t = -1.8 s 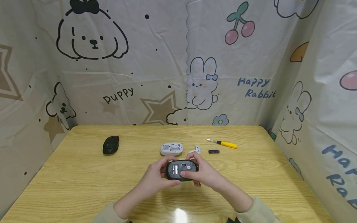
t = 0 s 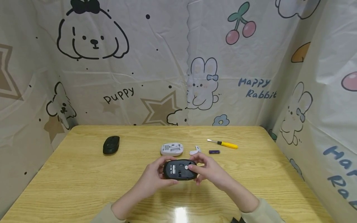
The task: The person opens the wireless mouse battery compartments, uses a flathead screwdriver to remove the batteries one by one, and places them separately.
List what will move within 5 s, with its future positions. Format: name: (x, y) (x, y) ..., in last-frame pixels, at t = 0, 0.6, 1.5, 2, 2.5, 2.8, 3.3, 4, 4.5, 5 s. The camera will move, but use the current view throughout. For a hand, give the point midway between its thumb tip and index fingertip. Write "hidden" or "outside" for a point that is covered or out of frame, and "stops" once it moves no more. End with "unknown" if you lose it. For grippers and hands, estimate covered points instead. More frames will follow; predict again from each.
black wireless mouse: (180, 170) (175, 169) (167, 168) (166, 168) (167, 169) (168, 169) (168, 168) (167, 167) stops
black battery cover: (192, 173) (199, 171) (201, 169) (200, 169) stops
purple AA battery: hidden (180, 173) (172, 172) (171, 172) (172, 172) (173, 172) (173, 172) (172, 170) stops
left hand: (177, 169) (173, 168) (164, 167) (164, 167) (164, 168) (165, 168) (165, 167) (164, 166) stops
right hand: (187, 163) (195, 161) (199, 159) (197, 160) (197, 163) (197, 163) (197, 164) (200, 159) (209, 150) (218, 142)

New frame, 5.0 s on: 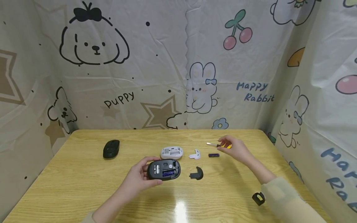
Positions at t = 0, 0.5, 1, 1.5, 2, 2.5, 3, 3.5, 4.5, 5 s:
yellow-handled flathead screwdriver: (223, 146) (223, 146) (223, 146) (222, 146) (223, 147) (223, 146) (224, 144) (225, 143) (225, 134) (223, 134)
right hand: (217, 144) (224, 141) (226, 142) (225, 146) (225, 147) (225, 146) (226, 144) (226, 142) (227, 133) (224, 134)

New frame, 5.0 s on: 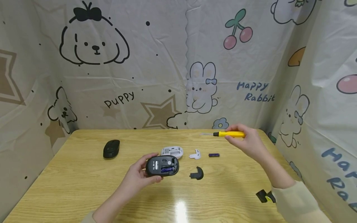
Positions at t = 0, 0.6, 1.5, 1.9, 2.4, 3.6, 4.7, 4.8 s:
black wireless mouse: (162, 165) (162, 165) (166, 160) (166, 160) (167, 160) (166, 159) (170, 158) (171, 161)
yellow-handled flathead screwdriver: (224, 134) (217, 141) (206, 157) (204, 159) (202, 160) (203, 157) (202, 155) (199, 157)
purple AA battery: (168, 169) (168, 168) (173, 164) (173, 164) (174, 164) (173, 163) (174, 160) (177, 163)
left hand: (161, 164) (160, 163) (165, 159) (165, 159) (166, 159) (165, 159) (167, 158) (169, 159)
right hand: (225, 134) (219, 142) (207, 157) (205, 159) (203, 160) (205, 156) (201, 155) (199, 156)

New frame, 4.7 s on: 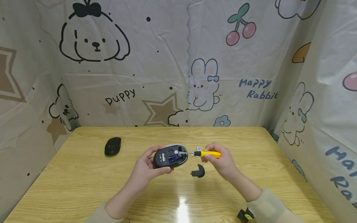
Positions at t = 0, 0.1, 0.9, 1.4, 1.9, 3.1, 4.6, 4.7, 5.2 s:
black wireless mouse: (171, 157) (173, 159) (172, 158) (172, 159) (171, 162) stops
yellow-handled flathead screwdriver: (203, 154) (200, 155) (200, 153) (208, 144) (215, 137) (222, 139) (223, 144) stops
purple AA battery: (175, 159) (178, 162) (178, 161) (177, 162) (177, 165) stops
right hand: (202, 154) (201, 155) (202, 152) (210, 144) (217, 137) (223, 138) (226, 144) stops

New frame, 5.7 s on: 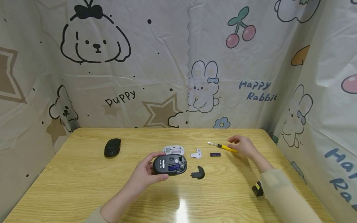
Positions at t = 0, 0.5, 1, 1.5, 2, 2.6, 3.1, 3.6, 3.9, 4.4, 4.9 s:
purple AA battery: (175, 167) (175, 167) (175, 166) (176, 165) (177, 164) (178, 163) (178, 162) (179, 164) (180, 164) (180, 165) (184, 163)
right hand: (227, 142) (227, 137) (225, 132) (222, 130) (216, 135) (199, 149) (186, 158) (184, 161) (184, 162) (185, 163) (190, 161)

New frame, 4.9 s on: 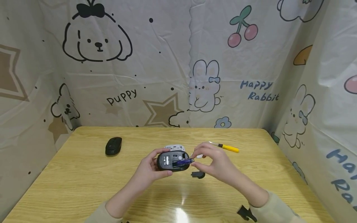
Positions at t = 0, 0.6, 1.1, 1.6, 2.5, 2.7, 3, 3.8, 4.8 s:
black wireless mouse: (173, 161) (171, 160) (170, 163) (170, 164) (173, 168) (173, 169) stops
purple AA battery: (185, 162) (198, 159) (208, 160) (214, 163) (217, 167) (217, 168) stops
left hand: (171, 159) (168, 159) (167, 162) (168, 163) (172, 166) (173, 167) (173, 169) (172, 170) (164, 164)
right hand: (191, 160) (203, 157) (213, 159) (217, 161) (220, 164) (220, 166) (221, 166) (220, 168) (216, 158)

